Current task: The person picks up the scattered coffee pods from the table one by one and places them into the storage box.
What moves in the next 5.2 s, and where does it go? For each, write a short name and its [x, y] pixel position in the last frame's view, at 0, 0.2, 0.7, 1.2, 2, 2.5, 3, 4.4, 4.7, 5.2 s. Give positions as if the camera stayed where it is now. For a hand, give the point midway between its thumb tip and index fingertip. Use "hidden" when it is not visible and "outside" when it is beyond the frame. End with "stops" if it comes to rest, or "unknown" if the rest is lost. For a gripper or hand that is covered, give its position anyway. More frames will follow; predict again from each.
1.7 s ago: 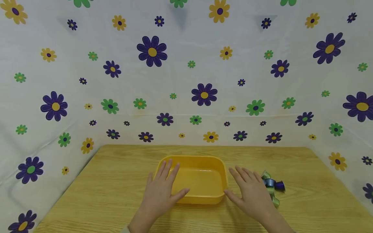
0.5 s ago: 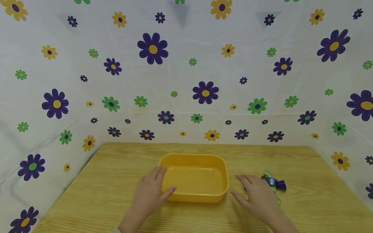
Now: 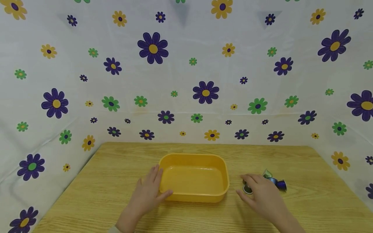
purple coffee pod: [281, 185] [281, 185] [281, 185] [281, 185] [281, 185] [281, 185] [281, 185] [281, 185] [281, 183] [281, 177]
right hand: [229, 179] [232, 179] [242, 177] [253, 175] [261, 171] [264, 175] [267, 179] [269, 183] [269, 182] [269, 175]

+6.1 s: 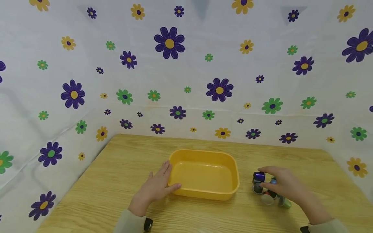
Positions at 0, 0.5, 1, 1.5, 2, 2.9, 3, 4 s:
purple coffee pod: [259, 177] [248, 175] [235, 176] [222, 178] [207, 177] [192, 171] [191, 171] [186, 174]
right hand: [249, 174] [238, 172] [226, 173] [213, 174] [199, 173] [185, 168] [184, 169] [179, 170]

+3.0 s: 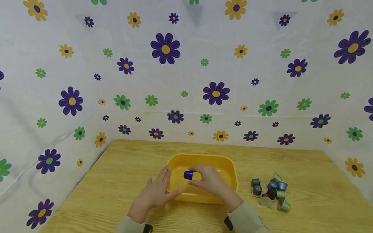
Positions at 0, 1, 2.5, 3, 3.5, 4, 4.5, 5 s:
purple coffee pod: [188, 175] [183, 177] hidden [192, 187] stops
right hand: [182, 172] [178, 174] [178, 173] [189, 173] [198, 173] [219, 174] [243, 175] [264, 177]

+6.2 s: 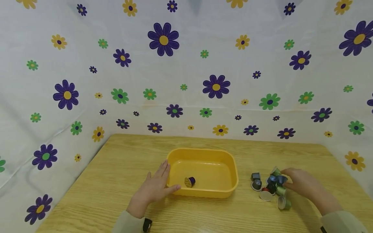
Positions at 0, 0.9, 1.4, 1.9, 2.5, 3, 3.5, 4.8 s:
blue coffee pod: [282, 180] [282, 183] [284, 182] [283, 178] [274, 176] [263, 173] [249, 171] [223, 174]
right hand: [270, 177] [268, 180] [269, 180] [267, 176] [259, 173] [248, 170] [235, 168] [212, 171]

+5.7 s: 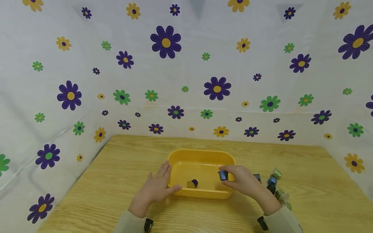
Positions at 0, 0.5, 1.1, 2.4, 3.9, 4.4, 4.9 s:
blue coffee pod: [223, 175] [222, 186] stops
light green coffee pod: [280, 194] [280, 194] [280, 194] hidden [281, 194] [282, 193] [285, 187]
right hand: [212, 172] [212, 171] [220, 171] [263, 182] [268, 189] [269, 190] [269, 184]

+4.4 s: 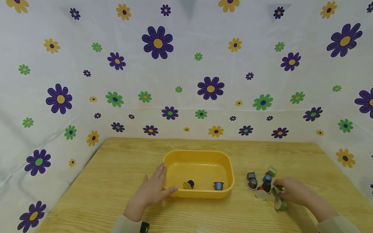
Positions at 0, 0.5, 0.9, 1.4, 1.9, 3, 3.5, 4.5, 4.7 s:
light green coffee pod: [276, 190] [279, 184] [272, 181] [257, 176] [245, 173] [221, 166] [220, 165] [218, 170] [218, 170]
right hand: [264, 188] [264, 182] [258, 178] [244, 173] [233, 170] [211, 164] stops

